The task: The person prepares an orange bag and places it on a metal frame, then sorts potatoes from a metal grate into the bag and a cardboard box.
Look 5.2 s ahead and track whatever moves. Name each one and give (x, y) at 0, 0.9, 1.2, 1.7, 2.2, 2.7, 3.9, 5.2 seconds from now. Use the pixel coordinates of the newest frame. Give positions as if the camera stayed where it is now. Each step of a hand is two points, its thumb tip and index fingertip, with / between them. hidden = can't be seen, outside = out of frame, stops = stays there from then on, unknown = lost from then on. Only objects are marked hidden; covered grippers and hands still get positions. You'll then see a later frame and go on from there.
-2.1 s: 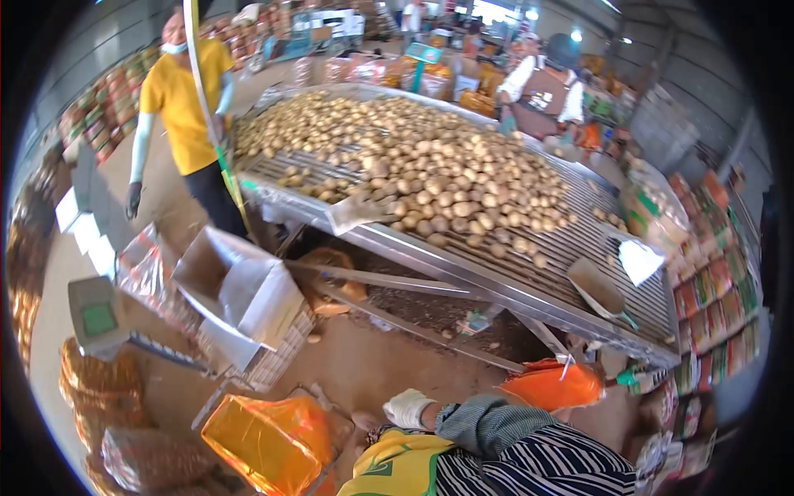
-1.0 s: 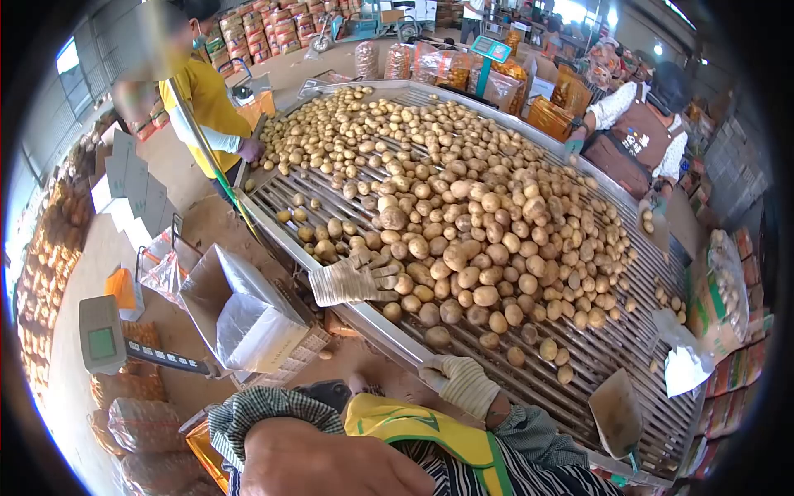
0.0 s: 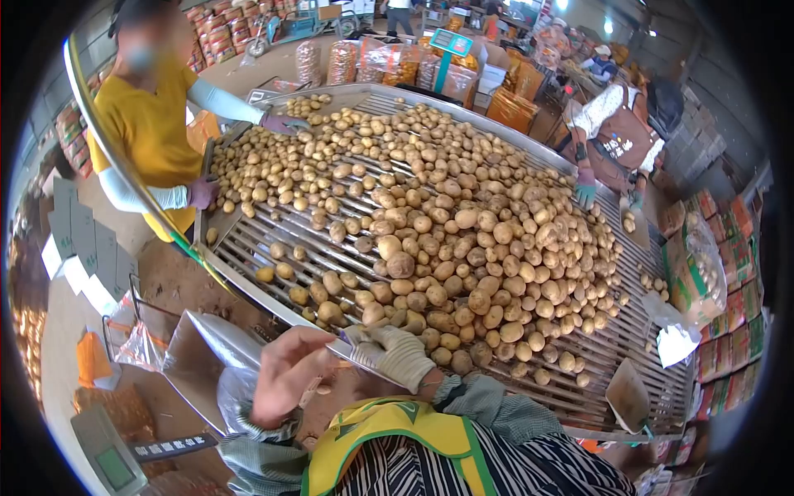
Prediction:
striped white work glove: (362, 343) (411, 338) (411, 336) (393, 330) (373, 315) (365, 302) (361, 303) (430, 289)
left hand: (324, 366)/(330, 349) (388, 326)/(390, 330) (399, 329)/(400, 337) (392, 338)/(392, 339) (367, 328)/(369, 331) (365, 314)/(379, 299) (385, 292)/(390, 274) (423, 246)/(445, 239)
right hand: (358, 353)/(371, 338) (426, 317)/(426, 302) (409, 330)/(405, 329) (390, 327)/(389, 316) (375, 341)/(382, 338) (351, 357)/(358, 354) (328, 358)/(344, 359) (399, 358)/(411, 359)

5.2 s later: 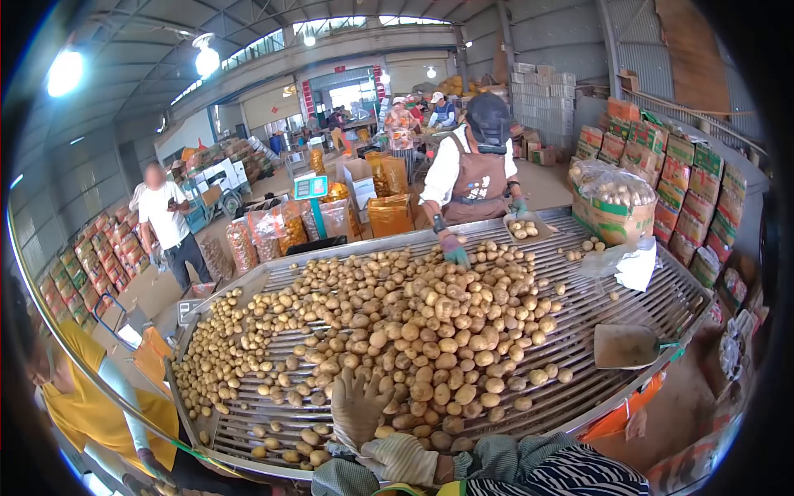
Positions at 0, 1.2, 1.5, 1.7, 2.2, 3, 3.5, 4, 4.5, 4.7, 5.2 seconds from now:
metal scoop with green handle: (627, 346) (627, 346) (615, 346) (580, 351) (553, 353) stops
handful of large potatoes: hidden hidden hidden hidden hidden (343, 397) (341, 449) (354, 455) (359, 481) (358, 481) (347, 484)
left hand: (337, 382)/(353, 368) (384, 417)/(389, 412) (385, 438)/(379, 431) (400, 448)/(384, 437) (376, 444)/(378, 444) (332, 455)/(346, 451) (320, 440)/(345, 437) (341, 450)/(367, 439) (339, 475)/(351, 463) (337, 477)/(348, 462) (330, 479)/(343, 465)
right hand: (356, 460)/(371, 457) (621, 347)/(607, 356) (604, 364)/(602, 364) (582, 371)/(578, 372) (551, 370)/(540, 394) (336, 408)/(344, 386) (407, 395)/(412, 375) (357, 453)/(338, 431) (375, 450)/(379, 430) (376, 443)/(374, 428) (336, 459)/(328, 441)

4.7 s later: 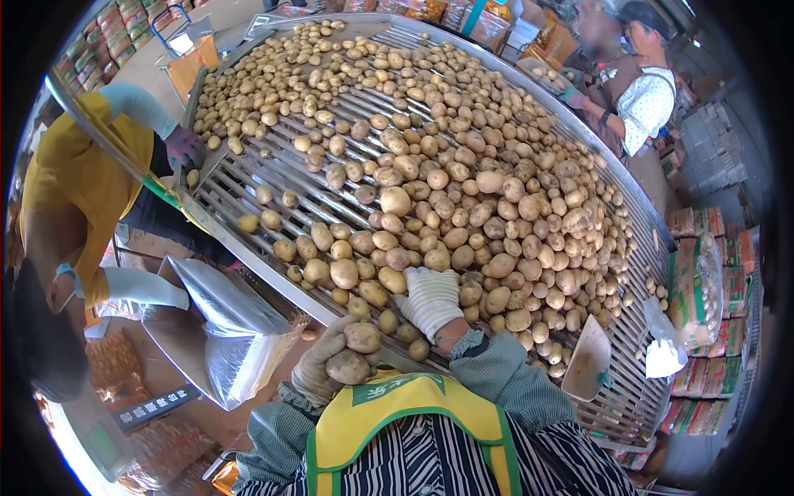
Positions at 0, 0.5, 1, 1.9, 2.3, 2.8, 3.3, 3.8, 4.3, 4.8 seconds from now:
handful of large potatoes: (355, 353) (338, 347) (329, 300) (308, 329) (292, 412) outside hidden hidden hidden hidden
left hand: (335, 339)/(357, 315) (322, 331)/(347, 314) (295, 260)/(358, 271) (305, 295)/(333, 285) (259, 387)/(288, 365) outside (245, 452)/(249, 457) (444, 364)/(452, 344) (366, 267)/(380, 240) (327, 192)/(329, 176)
right hand: (398, 301)/(408, 280) (339, 292)/(344, 263) (322, 282)/(342, 259) (319, 357)/(293, 322) (318, 441)/(280, 414) (384, 430)/(376, 422) (448, 390)/(450, 370) (458, 379)/(479, 332) (392, 309)/(406, 270) (493, 187)/(504, 163)

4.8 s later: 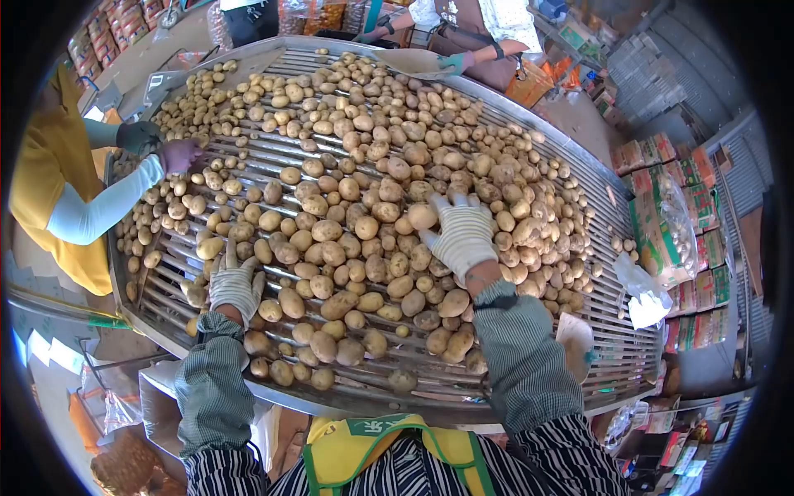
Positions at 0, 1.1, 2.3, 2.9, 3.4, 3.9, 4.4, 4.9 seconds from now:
handful of large potatoes: (422, 216) (298, 349) (309, 338) (310, 335) (303, 346) (301, 432) outside outside
left hand: (258, 277)/(255, 257) (270, 337)/(303, 333) (264, 323)/(316, 309) (271, 315)/(317, 319) (268, 336)/(305, 322) (272, 435)/(292, 424) outside outside
right hand: (428, 228)/(434, 196) (327, 254)/(339, 224) (307, 289)/(312, 267) (426, 251)/(448, 234) (317, 368)/(309, 337) (324, 474)/(303, 469) (370, 485)/(365, 488) (372, 474)/(368, 472)

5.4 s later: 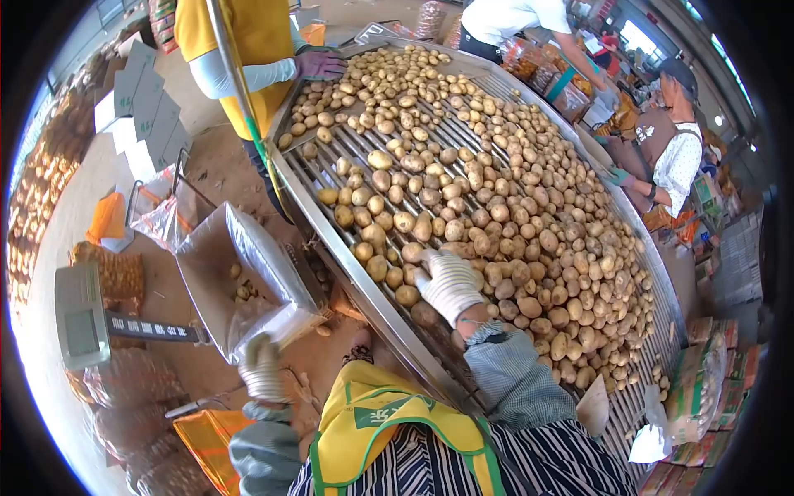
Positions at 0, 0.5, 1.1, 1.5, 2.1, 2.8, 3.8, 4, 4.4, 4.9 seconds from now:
handful of large potatoes: hidden hidden hidden hidden hidden (445, 256) (474, 228) (462, 239) (464, 254) (442, 288)
left hand: (269, 343)/(266, 335) (415, 265)/(421, 250) (393, 215)/(396, 208) (402, 223)/(404, 214) (443, 239)/(444, 238) (454, 237)/(461, 251) (486, 235)/(477, 226) (480, 271)/(474, 230) (479, 281)/(478, 253) (431, 250)/(457, 279)
right hand: (418, 272)/(426, 262) (474, 237)/(480, 230) (438, 258)/(451, 247) (522, 261)/(524, 271) (509, 272)/(519, 267) (507, 249)/(527, 248) (514, 243)/(533, 232) (545, 304)/(562, 304) (514, 310)/(534, 301) (485, 293)/(497, 271)

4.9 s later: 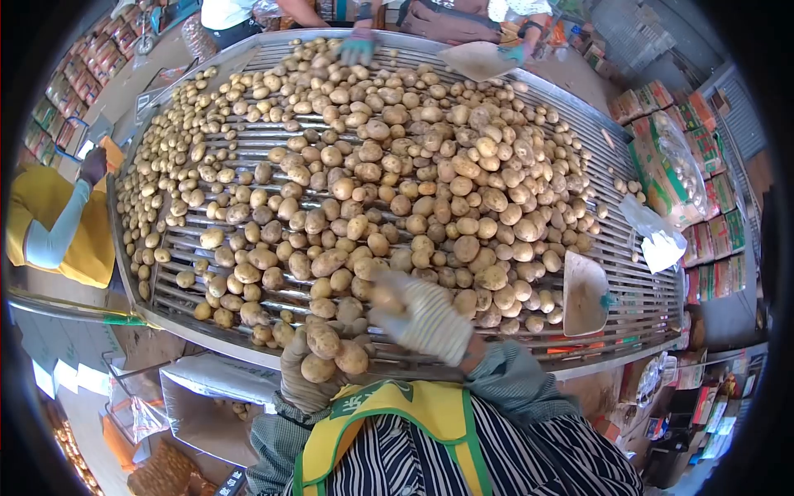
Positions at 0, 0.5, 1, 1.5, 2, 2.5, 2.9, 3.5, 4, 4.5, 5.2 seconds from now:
handful of large potatoes: (329, 353) (332, 352) (311, 333) (319, 355) (349, 442) outside hidden hidden hidden hidden hidden
handful of oblong potatoes: hidden hidden hidden hidden hidden hidden hidden hidden (330, 287) (314, 304) (391, 347)
left hand: (289, 332)/(336, 329) (294, 331)/(342, 313) (274, 313)/(315, 297) (302, 340)/(326, 325) (345, 431)/(330, 402) outside outside (263, 417)/(263, 409) (291, 294)/(306, 288) (293, 281)/(316, 286) (372, 323)/(392, 317)
right hand: (375, 315)/(374, 273) (365, 306)/(362, 278) (376, 300)/(385, 264) (314, 381)/(290, 345) (360, 461)/(311, 432) (384, 444)/(365, 436) (390, 440)/(383, 428) (345, 275)/(343, 251) (331, 298)/(347, 276) (351, 263)/(355, 239) (404, 331)/(407, 289)

